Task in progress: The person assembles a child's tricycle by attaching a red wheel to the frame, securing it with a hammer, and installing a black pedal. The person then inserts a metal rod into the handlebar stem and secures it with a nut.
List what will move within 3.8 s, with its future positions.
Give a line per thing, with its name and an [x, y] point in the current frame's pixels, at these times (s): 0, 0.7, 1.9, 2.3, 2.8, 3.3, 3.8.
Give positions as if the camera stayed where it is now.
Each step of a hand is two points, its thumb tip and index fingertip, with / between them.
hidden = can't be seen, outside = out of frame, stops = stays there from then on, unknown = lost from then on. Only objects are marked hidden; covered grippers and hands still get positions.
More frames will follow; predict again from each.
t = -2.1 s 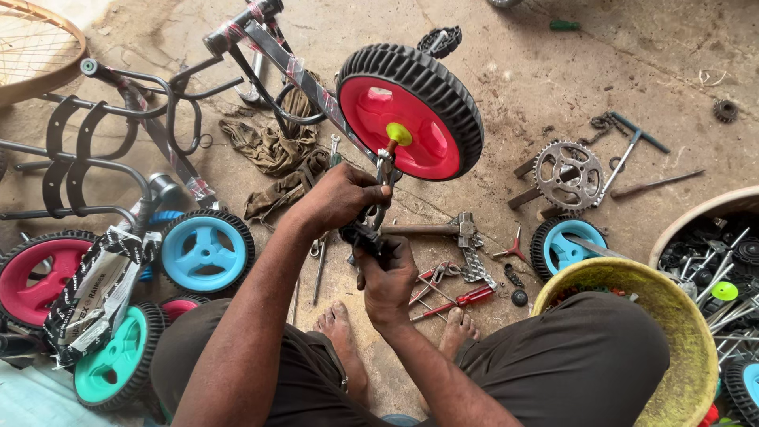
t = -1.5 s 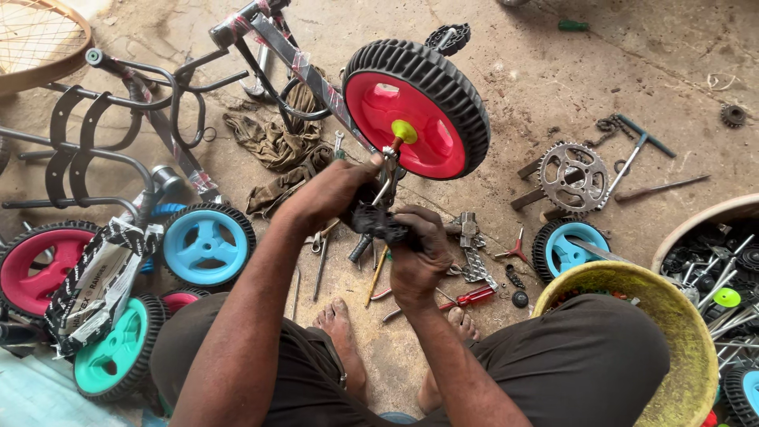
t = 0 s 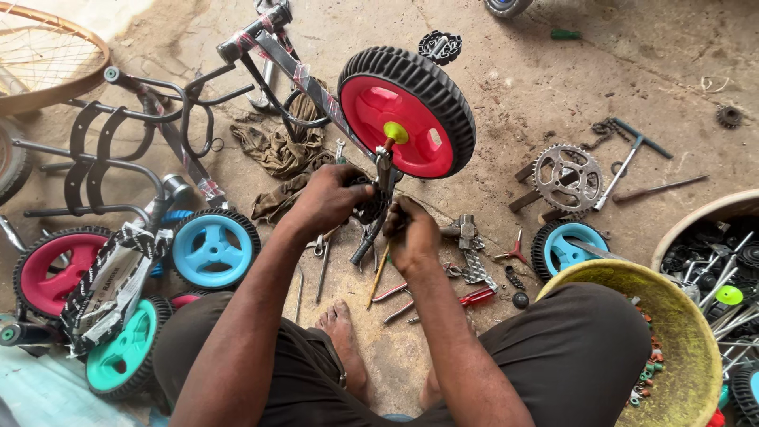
tricycle frame with red wheel: [338, 115] [338, 119] [330, 135] stops
black plastic pedal: [369, 202] [374, 206] [356, 214] [361, 214] [358, 212] stops
left hand: [369, 189]/[368, 183] [388, 181]/[390, 177] [348, 232]/[352, 207] [344, 226]/[350, 217] [344, 225]/[334, 198] [347, 223]/[344, 202] [347, 223]/[348, 204]
right hand: [402, 202]/[397, 202] [428, 214]/[430, 197] [382, 218]/[374, 208] [385, 213]/[375, 202] [376, 219]/[367, 208] [363, 226]/[356, 214] [360, 222]/[356, 210]

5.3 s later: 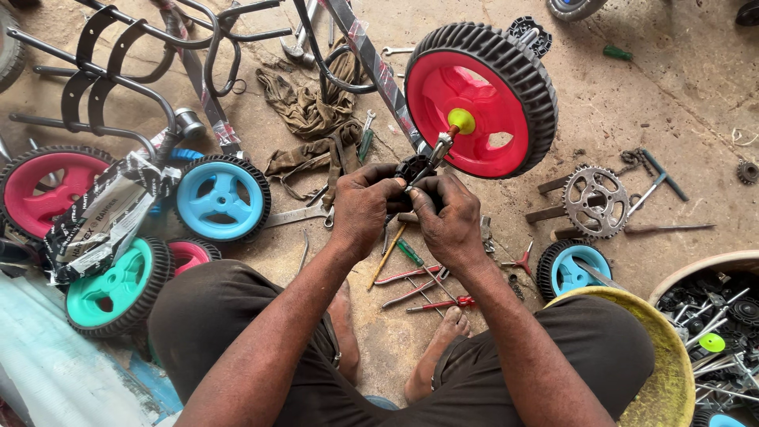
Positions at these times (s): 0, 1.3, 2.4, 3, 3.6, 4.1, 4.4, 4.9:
tricycle frame with red wheel: [397, 100] [397, 100] [397, 100] [405, 97] [392, 70] [379, 63] [382, 71] [394, 71]
black plastic pedal: [415, 172] [416, 167] [413, 166] [411, 162] [504, 20] stops
left hand: [398, 180]/[404, 169] [398, 176]/[404, 170] [401, 179]/[404, 169] [397, 169]/[403, 164] [364, 57]/[378, 42] [382, 94]/[390, 74] [373, 72]/[368, 67] [388, 102]/[370, 95]
right hand: [414, 194]/[419, 192] [412, 192]/[412, 183] [410, 189]/[413, 185] [414, 177]/[427, 174] [441, 219]/[443, 209] [425, 242]/[430, 224] stops

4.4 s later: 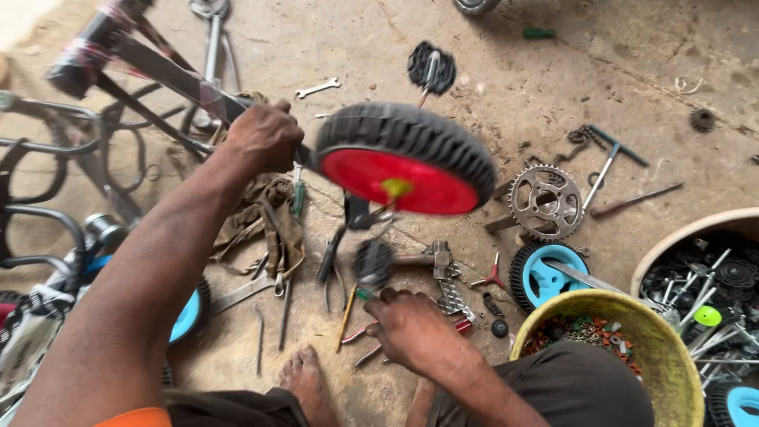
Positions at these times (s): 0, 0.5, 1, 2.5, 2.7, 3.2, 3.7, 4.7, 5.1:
tricycle frame with red wheel: [291, 148] [301, 147] [301, 165] [388, 196] [388, 196] [388, 196] [319, 175] [331, 179] [330, 178]
left hand: [280, 152]/[274, 149] [304, 178]/[285, 176] [328, 193]/[302, 199] [589, 321]/[588, 301] [550, 304]/[547, 285] [383, 261]/[379, 244] [373, 314]/[371, 292] [368, 298]/[372, 271] [368, 294]/[373, 267]
right hand: [376, 331]/[371, 309] [369, 338]/[372, 313] [386, 334]/[390, 313] [702, 346]/[707, 331] [711, 332]/[721, 332] [667, 319]/[688, 322] outside [553, 266]/[551, 261] [550, 266]/[547, 263]

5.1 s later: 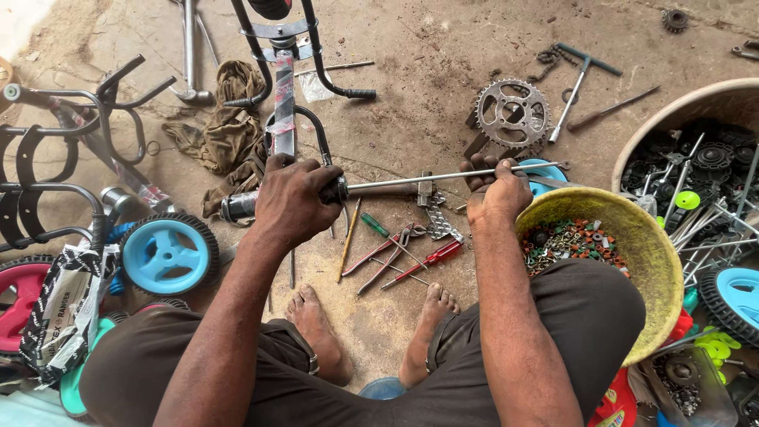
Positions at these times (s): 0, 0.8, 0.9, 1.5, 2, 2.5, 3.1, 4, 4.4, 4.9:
tricycle frame with red wheel: [285, 93] [277, 88] [280, 89] [308, 98] [332, 67] [330, 35] [349, 42] [350, 37] stops
long metal axle rod: [453, 176] [414, 176] [422, 171] [483, 137] [542, 56] [556, 49] [563, 37] [571, 33] [578, 32] [582, 30]
left hand: [337, 198]/[338, 174] [341, 200]/[337, 173] [320, 194]/[299, 159] [370, 208]/[340, 177] [448, 121]/[412, 101] [477, 97]/[448, 78] [489, 90]/[460, 77] stops
right hand: [507, 162]/[504, 159] [412, 169]/[413, 168] [419, 164]/[419, 165] [485, 129]/[476, 134] [541, 46]/[534, 55] [561, 43]/[552, 52] [565, 43]/[553, 51] [569, 36]/[562, 45] [575, 34]/[566, 43] [582, 32]/[566, 41]

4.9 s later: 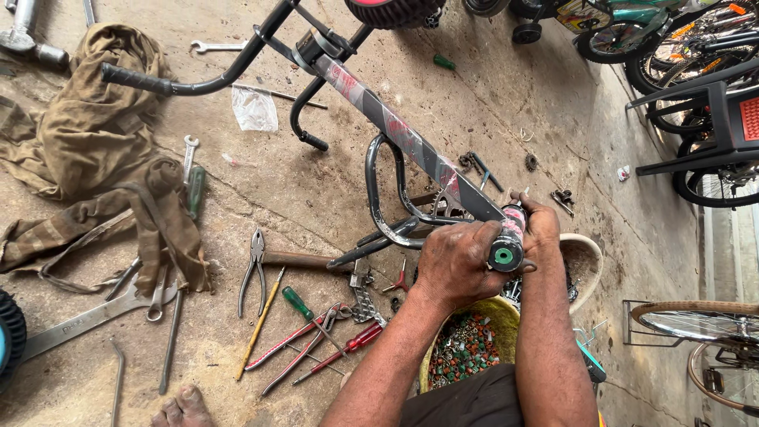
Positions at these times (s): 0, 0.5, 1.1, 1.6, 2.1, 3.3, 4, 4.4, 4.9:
tricycle frame with red wheel: [377, 111] [379, 108] [373, 109] [372, 108] [370, 109] [363, 103] [246, 93] [270, 100] [261, 95]
long metal axle rod: [525, 193] [523, 193] [523, 188] hidden hidden hidden [369, 245] [300, 248] [302, 246]
left hand: [533, 268]/[496, 237] [533, 268]/[498, 239] [532, 265]/[495, 234] [530, 263]/[496, 235] [531, 263]/[494, 237] [522, 268]/[484, 232] [197, 223]/[186, 219] [220, 244]/[210, 231] [172, 261]/[214, 237]
right hand: [525, 195]/[511, 194] [522, 197]/[510, 197] [524, 192]/[511, 193] [523, 195]/[509, 196] [517, 194]/[504, 196] [506, 194]/[496, 194] [365, 236]/[363, 234] [348, 239]/[352, 236] [362, 234]/[356, 230]

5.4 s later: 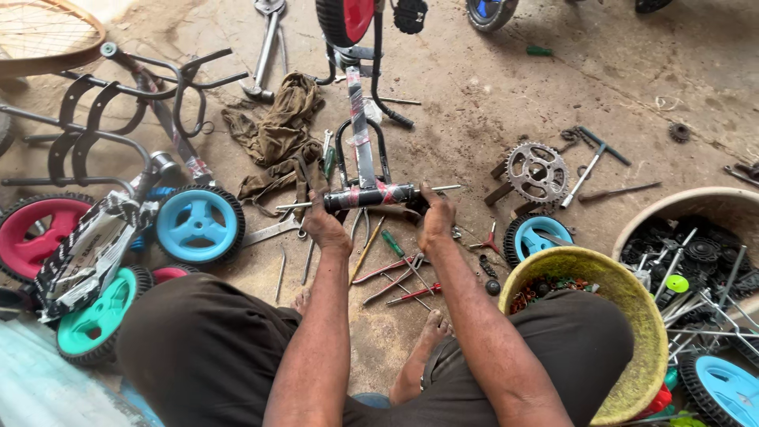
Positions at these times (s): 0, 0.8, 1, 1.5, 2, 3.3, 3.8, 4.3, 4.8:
tricycle frame with red wheel: [356, 102] [352, 100] [355, 100] [372, 113] stops
left hand: [310, 191]/[326, 191] [309, 192]/[324, 192] [308, 193]/[325, 196] [512, 220]/[506, 230] [570, 309]/[561, 302] [524, 289]/[522, 281] [513, 276]/[513, 268] [508, 269]/[502, 264] [520, 228]/[525, 237]
right hand: [421, 185]/[429, 188] [423, 183]/[419, 189] [427, 182]/[424, 190] [523, 192]/[522, 189] [603, 338]/[605, 329] [580, 322]/[584, 312] [584, 321]/[593, 313] [561, 321]/[574, 306] [592, 312]/[584, 314]

